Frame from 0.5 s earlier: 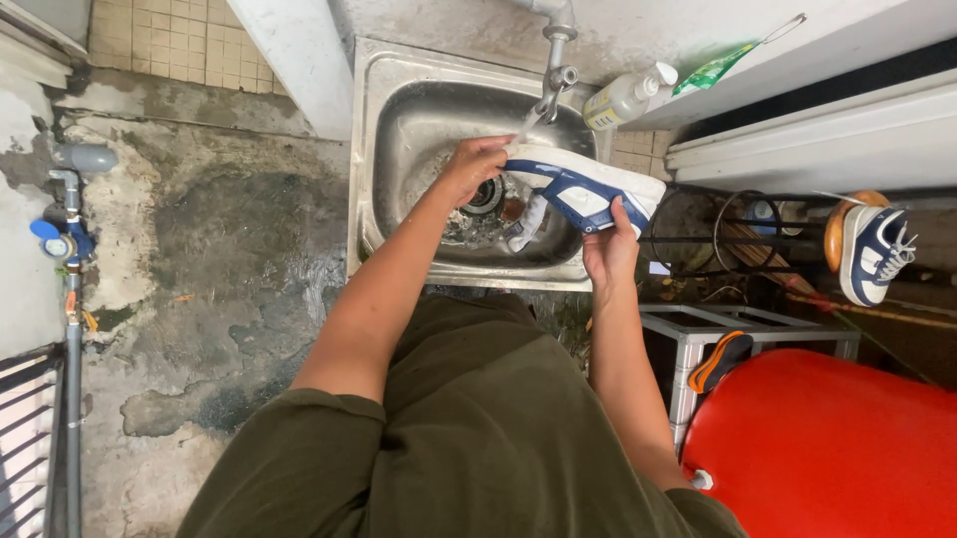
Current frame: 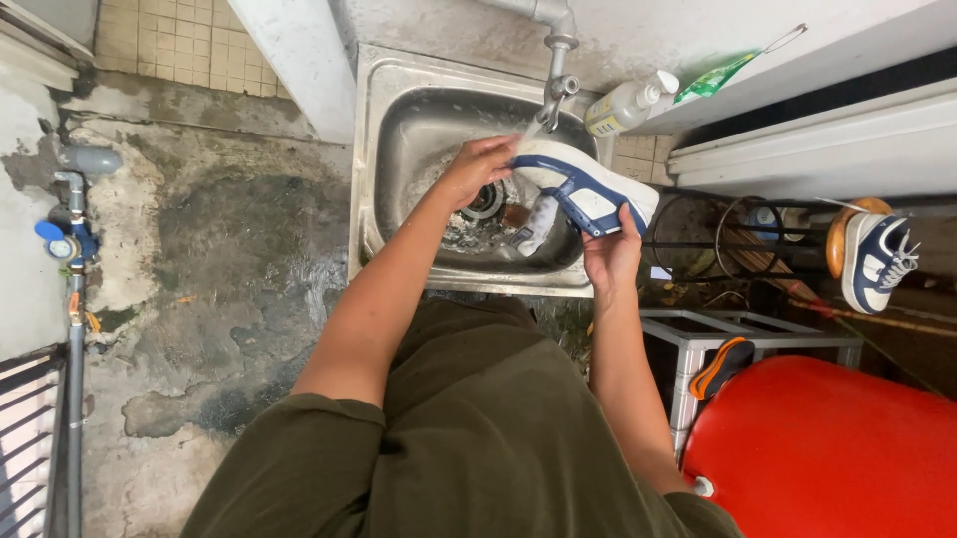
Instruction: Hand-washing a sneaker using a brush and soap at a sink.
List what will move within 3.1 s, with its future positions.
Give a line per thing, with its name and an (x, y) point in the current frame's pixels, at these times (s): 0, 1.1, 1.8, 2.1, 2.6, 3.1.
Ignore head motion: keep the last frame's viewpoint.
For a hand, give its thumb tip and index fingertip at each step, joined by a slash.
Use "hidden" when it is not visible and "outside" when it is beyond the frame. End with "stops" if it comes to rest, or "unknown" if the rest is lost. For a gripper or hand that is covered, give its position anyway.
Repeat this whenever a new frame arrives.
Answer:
navy and white sneaker: (588, 185) (573, 205) (565, 243) (579, 253) (562, 257) (435, 240)
left hand: (517, 146)/(520, 137) (576, 200)/(571, 197) (553, 230)/(555, 222) (558, 254)/(562, 222) (554, 241)/(562, 227) (382, 207)/(391, 200)
right hand: (627, 200)/(612, 198) (610, 214)/(607, 199) (635, 231)/(642, 219) (673, 218)/(671, 216) (644, 208)/(639, 207) (503, 199)/(504, 208)

